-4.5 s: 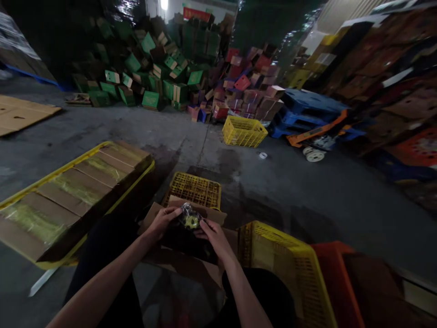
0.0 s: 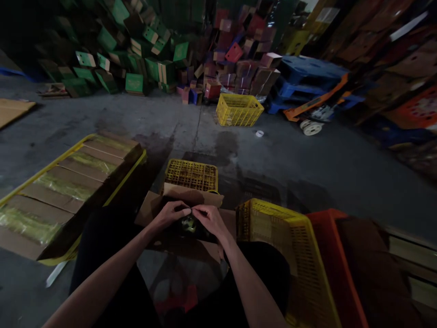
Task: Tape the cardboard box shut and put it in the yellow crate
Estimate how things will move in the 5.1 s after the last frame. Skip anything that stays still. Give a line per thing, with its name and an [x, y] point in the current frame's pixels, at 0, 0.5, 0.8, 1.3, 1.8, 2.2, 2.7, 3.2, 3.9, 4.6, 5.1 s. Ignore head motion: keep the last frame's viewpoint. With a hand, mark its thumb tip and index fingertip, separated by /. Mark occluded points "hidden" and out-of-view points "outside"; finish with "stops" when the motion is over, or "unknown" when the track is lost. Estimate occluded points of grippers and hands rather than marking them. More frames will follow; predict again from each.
dark plastic-wrapped packet with green label: [190, 222] [183, 205] [186, 206] [187, 205] [189, 207] [193, 209] [185, 202] [173, 196] [167, 201] hidden hidden
left hand: [190, 210]/[191, 209] [176, 194]/[177, 197] [178, 195]/[179, 197] [177, 194]/[178, 197] [181, 197]/[181, 199] [192, 221]/[191, 195] [184, 202]/[191, 200] [180, 200]/[181, 193] [166, 211]/[174, 200] [186, 203]/[194, 203] [194, 215]/[195, 205]
right hand: [193, 209]/[189, 211] [194, 209]/[190, 211] [197, 206]/[197, 213] [198, 202]/[198, 208] [200, 205]/[200, 202] [202, 204]/[203, 201] [196, 205]/[195, 199] [195, 208]/[190, 205] [183, 224]/[178, 227] [202, 202]/[199, 203] [202, 204]/[201, 206]

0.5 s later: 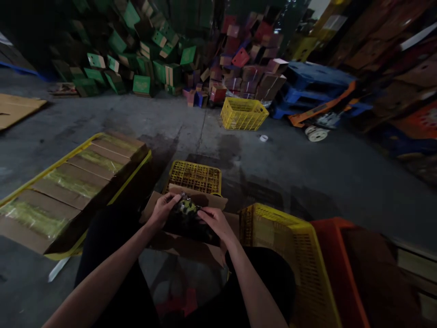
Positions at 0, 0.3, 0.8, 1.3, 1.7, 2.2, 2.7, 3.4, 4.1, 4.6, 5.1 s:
dark plastic-wrapped packet with green label: [188, 207] [190, 208] [192, 208] [194, 210] [198, 212] [190, 204] [178, 198] [171, 202] hidden hidden hidden
left hand: [181, 196]/[181, 199] [184, 197]/[184, 199] [182, 196]/[183, 199] [187, 199]/[186, 201] [196, 224]/[196, 197] [189, 204]/[195, 202] [185, 202]/[186, 195] [170, 212]/[178, 201] [192, 205]/[199, 206] [199, 217]/[200, 208] [194, 210]/[193, 205]
right hand: [199, 211]/[195, 213] [201, 209]/[201, 216] [203, 205]/[203, 211] [205, 208]/[205, 205] [207, 207]/[208, 204] [201, 208]/[199, 202] [200, 211]/[194, 207] [186, 226]/[181, 228] [207, 204]/[204, 205] stops

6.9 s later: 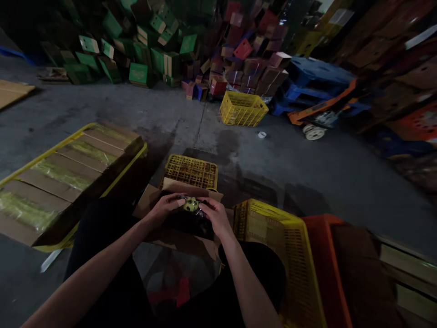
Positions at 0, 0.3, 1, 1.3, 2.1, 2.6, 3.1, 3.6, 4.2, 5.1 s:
dark plastic-wrapped packet with green label: [192, 205] [189, 204] [192, 201] [191, 204] [191, 206] [189, 206] [190, 202] [191, 203] [190, 203] [185, 211]
left hand: [185, 199]/[188, 194] [183, 197]/[185, 194] [188, 205]/[190, 199] [188, 209]/[188, 203] [192, 217]/[196, 206] [190, 214]/[190, 198] [184, 199]/[185, 198] [186, 206]/[186, 194] [182, 197]/[183, 198] [186, 216]/[189, 204]
right hand: [200, 203]/[197, 199] [202, 201]/[199, 199] [207, 197]/[204, 196] [192, 209]/[191, 199] [197, 202]/[194, 199] [199, 203]/[196, 199] [198, 205]/[195, 203] [202, 199]/[201, 193] [202, 199]/[199, 198] [198, 202]/[194, 203]

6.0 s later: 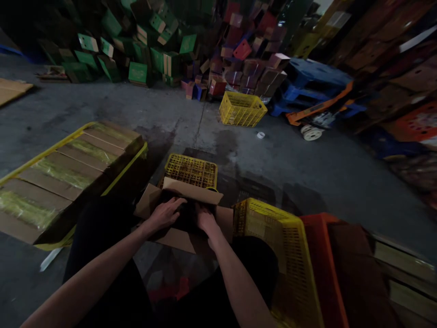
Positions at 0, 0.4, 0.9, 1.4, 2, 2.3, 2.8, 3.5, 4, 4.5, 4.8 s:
dark plastic-wrapped packet with green label: hidden hidden hidden hidden [191, 210] [193, 204] [192, 200] [190, 198] [189, 198] [191, 197] [191, 194]
left hand: [177, 213]/[185, 202] [167, 210]/[178, 201] [174, 218]/[182, 217] [175, 218]/[177, 218] [182, 215]/[187, 202] [187, 203]/[189, 198] [181, 192]/[179, 194] [179, 190]/[180, 192] [178, 190]/[179, 192] [181, 192]/[182, 192] [177, 188]/[180, 186]
right hand: [196, 214]/[195, 205] [204, 211]/[200, 209] [204, 217]/[199, 212] [202, 217]/[198, 206] [204, 218]/[198, 205] [200, 212]/[195, 200] [204, 202]/[204, 200] stops

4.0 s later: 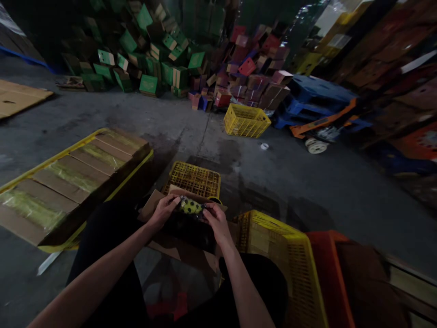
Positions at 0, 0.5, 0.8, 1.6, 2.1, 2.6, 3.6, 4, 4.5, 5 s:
left hand: [182, 198]/[182, 200] [184, 200]/[185, 201] [181, 197]/[184, 195] [187, 211]/[190, 198] [190, 215]/[193, 202] [191, 219]/[194, 198] [195, 224]/[200, 210] [193, 222]/[194, 206] [192, 213]/[191, 196] [188, 207]/[188, 201]
right hand: [204, 209]/[205, 207] [206, 208]/[208, 208] [206, 210]/[208, 209] [205, 209]/[204, 206] [204, 212]/[202, 205] [206, 209]/[205, 209] [206, 209]/[204, 208] [195, 216]/[195, 201] [204, 216]/[204, 200] [200, 216]/[202, 196]

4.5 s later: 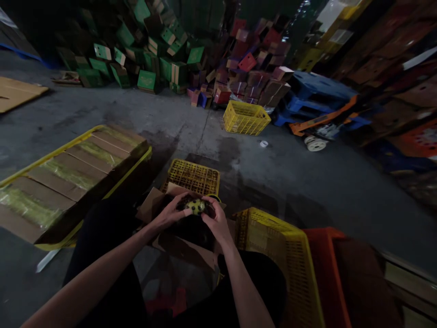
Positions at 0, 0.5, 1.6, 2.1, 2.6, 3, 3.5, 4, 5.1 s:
dark plastic-wrapped packet with green label: [195, 207] [193, 207] [193, 208] [192, 215] [192, 210] [191, 212] [181, 209] [180, 210] hidden
left hand: [191, 210]/[190, 194] [187, 204]/[186, 198] [184, 201]/[182, 202] [187, 205]/[187, 206] [183, 196]/[188, 201] [189, 212]/[193, 200] [177, 216]/[184, 199] [173, 214]/[182, 207] [192, 217]/[195, 206]
right hand: [203, 214]/[203, 198] [199, 213]/[201, 194] [195, 215]/[195, 202] [193, 223]/[192, 207] [196, 218]/[194, 204] [201, 218]/[192, 199] [201, 222]/[195, 215] [198, 222]/[193, 224] [203, 210]/[202, 209]

